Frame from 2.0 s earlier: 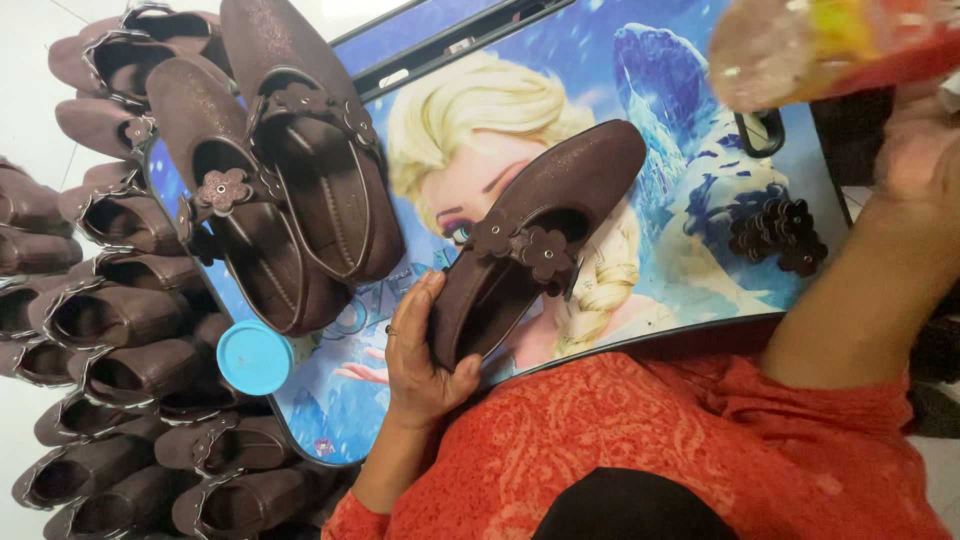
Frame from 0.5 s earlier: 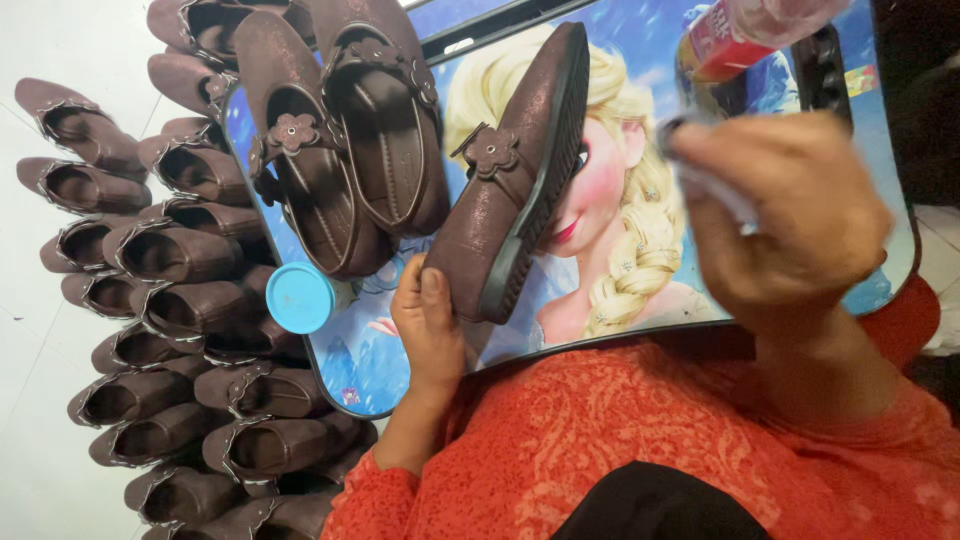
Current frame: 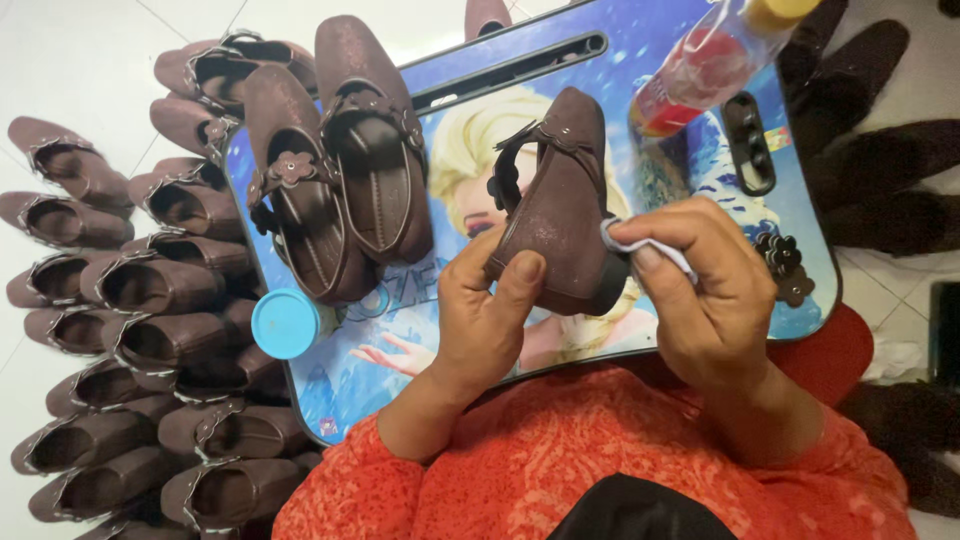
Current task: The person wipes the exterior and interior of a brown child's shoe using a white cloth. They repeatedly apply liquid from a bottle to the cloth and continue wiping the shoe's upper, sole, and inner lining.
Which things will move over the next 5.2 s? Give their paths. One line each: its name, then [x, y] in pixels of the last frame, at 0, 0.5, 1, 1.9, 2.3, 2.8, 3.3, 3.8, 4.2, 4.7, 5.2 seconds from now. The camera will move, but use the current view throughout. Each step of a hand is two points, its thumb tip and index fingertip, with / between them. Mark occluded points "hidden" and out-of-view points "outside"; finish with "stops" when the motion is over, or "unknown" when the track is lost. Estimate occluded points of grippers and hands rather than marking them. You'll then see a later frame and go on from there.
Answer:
brown shoe with flower strap: [558, 207] [573, 181] [600, 186] [478, 171] [484, 166] [461, 177] [429, 185] [429, 191] [453, 225] [529, 281] [522, 297]
small white cloth: [648, 247] [584, 294] [655, 267] [468, 212] [552, 189] [518, 172] [492, 147] [527, 142] [580, 184] [635, 228] [628, 244]
left hand: [528, 255]/[550, 244] [540, 212]/[568, 214] [603, 233]/[604, 236] [408, 243]/[455, 205] [432, 234]/[471, 202] [389, 255]/[432, 229] [330, 264]/[370, 247] [313, 268]/[348, 257] [313, 281]/[381, 263] [504, 298]/[505, 262] [565, 222]/[539, 172]
right hand: [638, 247]/[623, 232] [599, 291]/[590, 276] [648, 283]/[640, 258] [491, 238]/[465, 212] [543, 190]/[528, 160] [526, 194]/[511, 163] [526, 174]/[503, 141] [546, 171]/[528, 142] [608, 207]/[593, 182] [630, 229]/[624, 204] [618, 266]/[609, 240]

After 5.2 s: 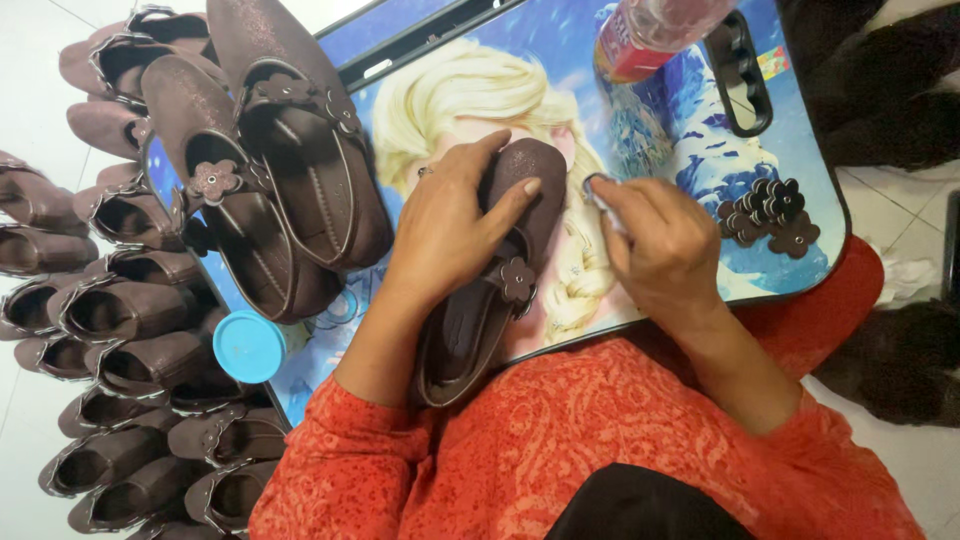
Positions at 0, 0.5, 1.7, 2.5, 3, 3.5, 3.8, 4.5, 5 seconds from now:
brown shoe with flower strap: [495, 273] [502, 305] [491, 232] [522, 228] [532, 227] [524, 226] [520, 225] [477, 48] outside
small white cloth: [603, 201] [628, 246] [638, 187] [496, 320] [502, 341] [510, 363] [530, 322] [677, 217] outside
left hand: [531, 186]/[498, 131] [560, 269]/[566, 188] [475, 86]/[503, 69] [498, 103]/[506, 110] [507, 99]/[507, 103] [499, 99]/[512, 71] [491, 98]/[507, 69] [239, 23]/outside [533, 186]/[499, 115]
right hand: [595, 225]/[581, 200] [617, 247]/[623, 229] [620, 196]/[618, 175] [527, 328]/[499, 307] [515, 349]/[494, 341] [547, 379]/[522, 355] [546, 386]/[524, 330] [687, 293]/[679, 265] outside

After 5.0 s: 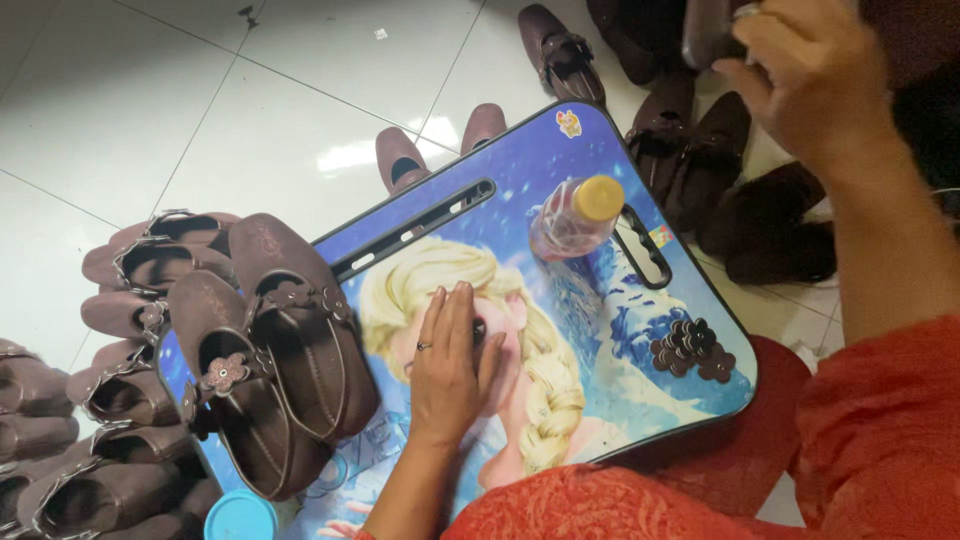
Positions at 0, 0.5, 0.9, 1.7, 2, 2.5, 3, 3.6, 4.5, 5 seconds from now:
brown shoe with flower strap: [713, 30] [493, 43] [503, 81] stops
small white cloth: [746, 15] [628, 76] [572, 106] [712, 169] [656, 300] [580, 375] [552, 375] [584, 395] [559, 377] [651, 163]
left hand: [497, 336]/[461, 286] [495, 351]/[463, 302] [494, 356]/[466, 311] [501, 332]/[478, 296] [528, 351]/[524, 326] [560, 365]/[558, 328] [532, 363]/[561, 369] [562, 417]/[568, 363] [531, 369]/[507, 315] [386, 377]/[334, 342]
right hand: [723, 71]/[741, 48] [532, 105]/[522, 75] [567, 111]/[565, 95] [781, 161]/[758, 139] [681, 321]/[704, 290] [588, 380]/[593, 365] [563, 411]/[560, 404] [582, 413]/[575, 352] [559, 371]/[559, 349] [669, 175]/[673, 155]

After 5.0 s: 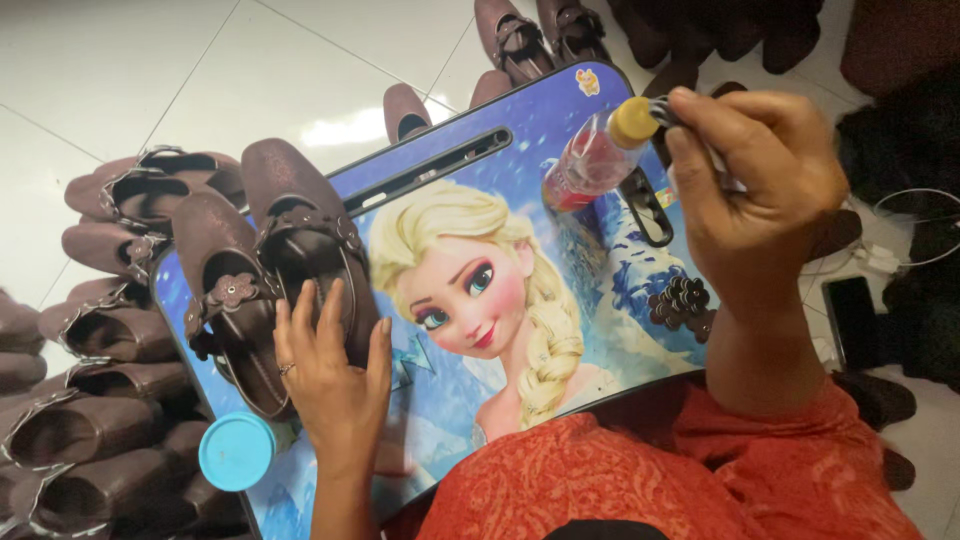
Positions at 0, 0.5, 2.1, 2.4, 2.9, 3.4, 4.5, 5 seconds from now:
brown shoe with flower strap: [309, 240] [309, 245] [468, 299] [435, 287] [437, 283] [438, 280] [499, 289] [497, 280]
small white cloth: [667, 117] [675, 169] hidden [563, 257] [475, 283] [489, 257] [510, 308] [551, 303]
plastic bottle with yellow cap and red label: [597, 159] [602, 164] [566, 205] stops
left hand: [385, 323]/[338, 283] [393, 327]/[360, 315] [460, 400]/[403, 353] [370, 367]/[386, 340] [377, 363]/[393, 335] [385, 355]/[398, 329] [520, 409]/[446, 347] [519, 397]/[440, 332]
right hand: [682, 130]/[689, 109] [635, 137]/[664, 112] [667, 212]/[676, 187] [563, 260]/[563, 247] [495, 281]/[483, 266] [506, 259]/[501, 254] [509, 329]/[527, 334] [496, 362]/[494, 361]

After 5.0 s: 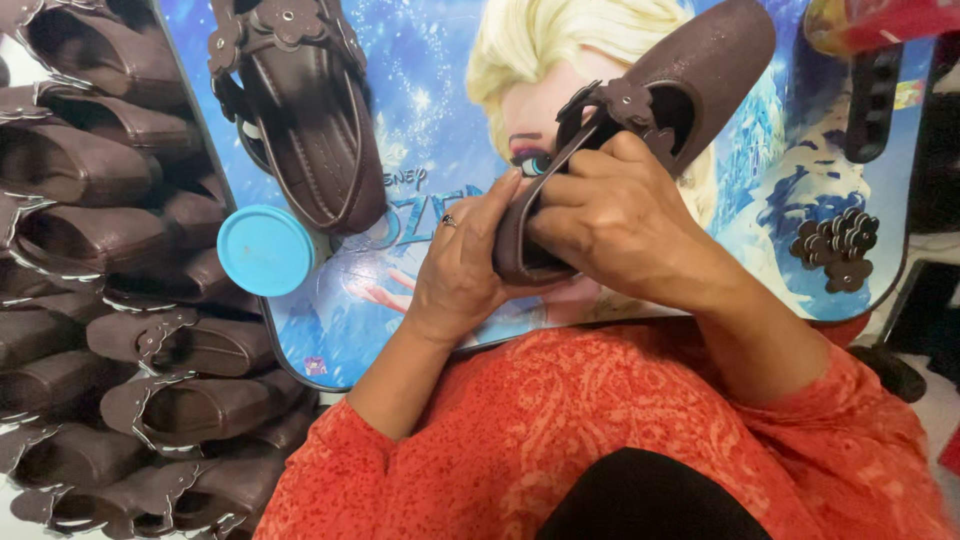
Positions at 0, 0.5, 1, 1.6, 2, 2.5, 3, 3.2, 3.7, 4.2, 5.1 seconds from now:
brown shoe with flower strap: [638, 127] [684, 217] [667, 219] [649, 216] [653, 215] [594, 163] [577, 157] [575, 149] [575, 149] [513, 163] [563, 223]
small white cloth: [665, 185] [752, 200] [819, 147] [643, 201] [772, 139] outside outside outside outside [908, 123] [908, 106]
plastic bottle with yellow cap and red label: [878, 24] [878, 24] [878, 24] [878, 24] [878, 24] [878, 24] outside outside [897, 80] [859, 31] [890, 32]
left hand: [565, 279]/[507, 177] [559, 298]/[595, 321] [538, 297]/[566, 319] [517, 292]/[546, 315] [525, 298]/[545, 315] [498, 287]/[474, 234] [443, 274]/[442, 213] [434, 245]/[438, 201] [443, 126]/[442, 94] [549, 38]/outside [552, 91]/[569, 55]
right hand: [555, 234]/[555, 232] [755, 175]/[759, 158] [802, 164]/[810, 160] [678, 206]/[681, 187] [780, 155]/[791, 152] outside outside outside outside/[944, 54] [921, 79]/outside [915, 85]/[916, 51]

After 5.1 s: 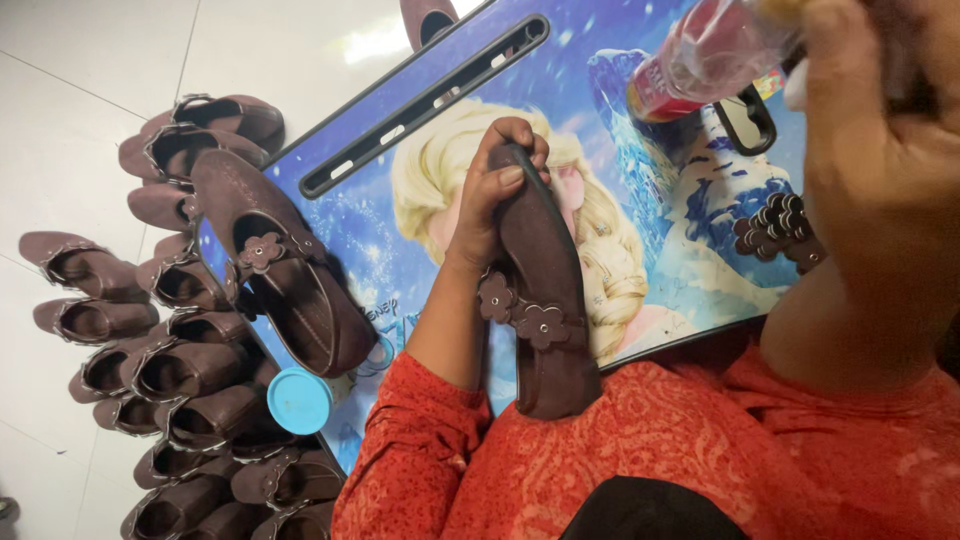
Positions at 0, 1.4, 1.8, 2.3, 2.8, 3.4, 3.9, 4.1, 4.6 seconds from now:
brown shoe with flower strap: [543, 288] [575, 282] [582, 281] [587, 277] [587, 277] [540, 281] [511, 291] stops
small white cloth: [798, 83] [623, 169] [620, 153] [653, 135] [651, 120] [645, 257] [585, 278] [596, 295] [592, 284]
plastic bottle with yellow cap and red label: [713, 57] [799, 15] stops
left hand: [513, 176]/[523, 139] [582, 174]/[589, 136] [595, 170]/[597, 132] [605, 167]/[603, 128] [604, 164]/[602, 126] [497, 141]/[510, 141] [433, 148]/[442, 154] stops
right hand: [792, 65]/[778, 39] [639, 178]/[631, 160] [621, 147]/[622, 147] [615, 136]/[629, 129] [617, 123]/[631, 118] [629, 240]/[622, 229] [551, 275]/[559, 264] [564, 295]/[572, 283] [557, 295]/[561, 280]

